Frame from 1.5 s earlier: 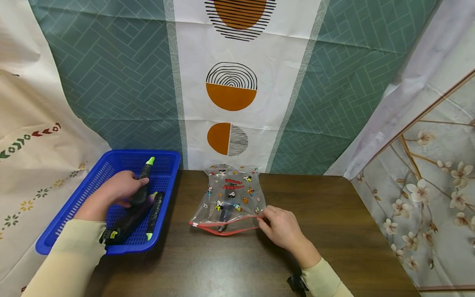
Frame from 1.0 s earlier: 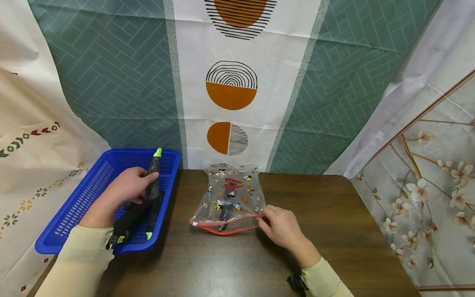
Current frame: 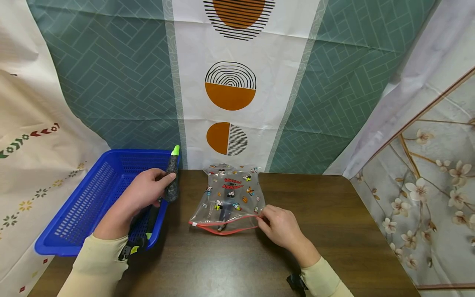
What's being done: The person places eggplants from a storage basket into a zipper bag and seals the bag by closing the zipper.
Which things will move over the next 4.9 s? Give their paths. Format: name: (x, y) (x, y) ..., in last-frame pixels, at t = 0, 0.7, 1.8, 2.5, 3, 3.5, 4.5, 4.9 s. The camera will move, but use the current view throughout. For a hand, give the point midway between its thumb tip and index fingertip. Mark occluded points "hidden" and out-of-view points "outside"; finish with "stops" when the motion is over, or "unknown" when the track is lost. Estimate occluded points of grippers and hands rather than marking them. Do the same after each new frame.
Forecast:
dark eggplant with green stem: (172, 175) (184, 179) (213, 196) (225, 212) (231, 227) (229, 240) (223, 242) (221, 242)
left hand: (170, 177) (183, 182) (212, 198) (223, 218) (228, 232) (227, 245) (222, 243) (219, 244)

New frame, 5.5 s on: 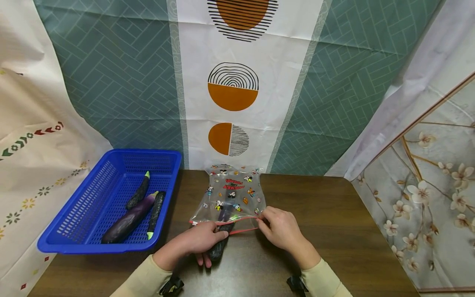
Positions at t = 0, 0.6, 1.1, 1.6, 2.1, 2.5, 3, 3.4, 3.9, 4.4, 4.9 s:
dark eggplant with green stem: (223, 238) (224, 235) (226, 233) (226, 232) (227, 232) (227, 229) (228, 228) (230, 224) (232, 220) (234, 217) (235, 214)
left hand: (225, 235) (222, 242) (217, 243) (217, 244) (218, 245) (222, 244) (223, 245) (226, 244) (228, 243) (230, 237) (231, 236)

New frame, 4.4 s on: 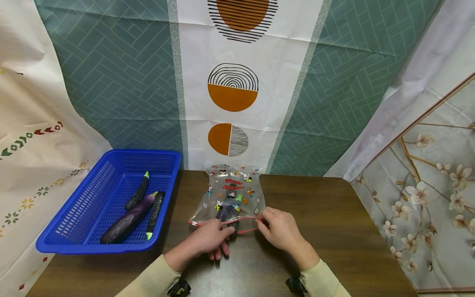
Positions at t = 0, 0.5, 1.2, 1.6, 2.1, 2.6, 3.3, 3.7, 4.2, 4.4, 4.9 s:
left hand: (229, 237) (230, 237) (232, 237) (233, 238) (229, 226) (219, 210) (193, 183) (170, 163) (152, 158) (149, 161) (140, 174)

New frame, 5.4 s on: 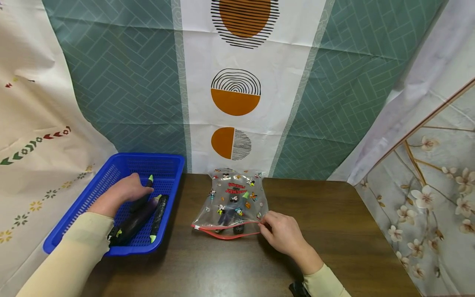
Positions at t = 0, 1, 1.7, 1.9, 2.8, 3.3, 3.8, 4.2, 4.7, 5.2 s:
dark eggplant with green stem: (143, 195) (144, 195) (144, 195) (144, 195) (145, 189) (148, 183) (152, 177) (154, 173) (155, 164) (164, 164)
left hand: (140, 184) (141, 199) (140, 200) (140, 200) (141, 194) (143, 190) (147, 183) (149, 176) (154, 169) (163, 169)

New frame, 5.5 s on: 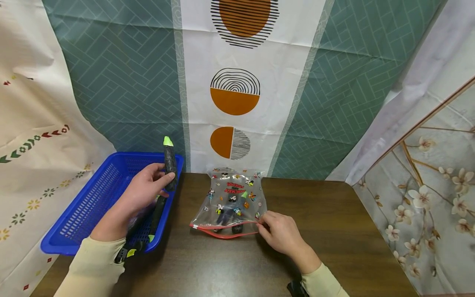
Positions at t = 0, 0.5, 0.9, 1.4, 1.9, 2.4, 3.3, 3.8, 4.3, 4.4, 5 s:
dark eggplant with green stem: (171, 164) (185, 173) (196, 183) (208, 194) (217, 205) (224, 212) (234, 230) (237, 241) (236, 247) (236, 247) (231, 248)
left hand: (168, 170) (182, 180) (193, 190) (206, 203) (214, 214) (221, 220) (229, 240) (232, 252) (231, 256) (231, 256) (228, 253)

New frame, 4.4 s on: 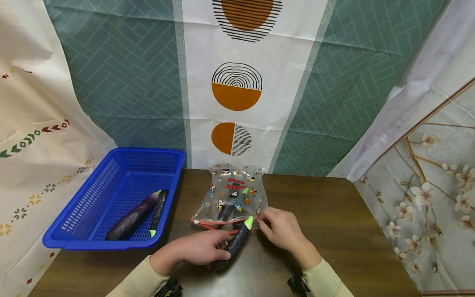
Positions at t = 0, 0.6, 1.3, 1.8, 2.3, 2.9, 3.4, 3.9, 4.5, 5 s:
dark eggplant with green stem: (237, 243) (232, 243) (232, 238) (233, 237) (236, 232) (236, 230) (239, 228) (241, 226) (242, 223) (244, 220)
left hand: (232, 252) (230, 248) (231, 245) (229, 249) (230, 245) (230, 249) (230, 249) (231, 248) (233, 246) (236, 242)

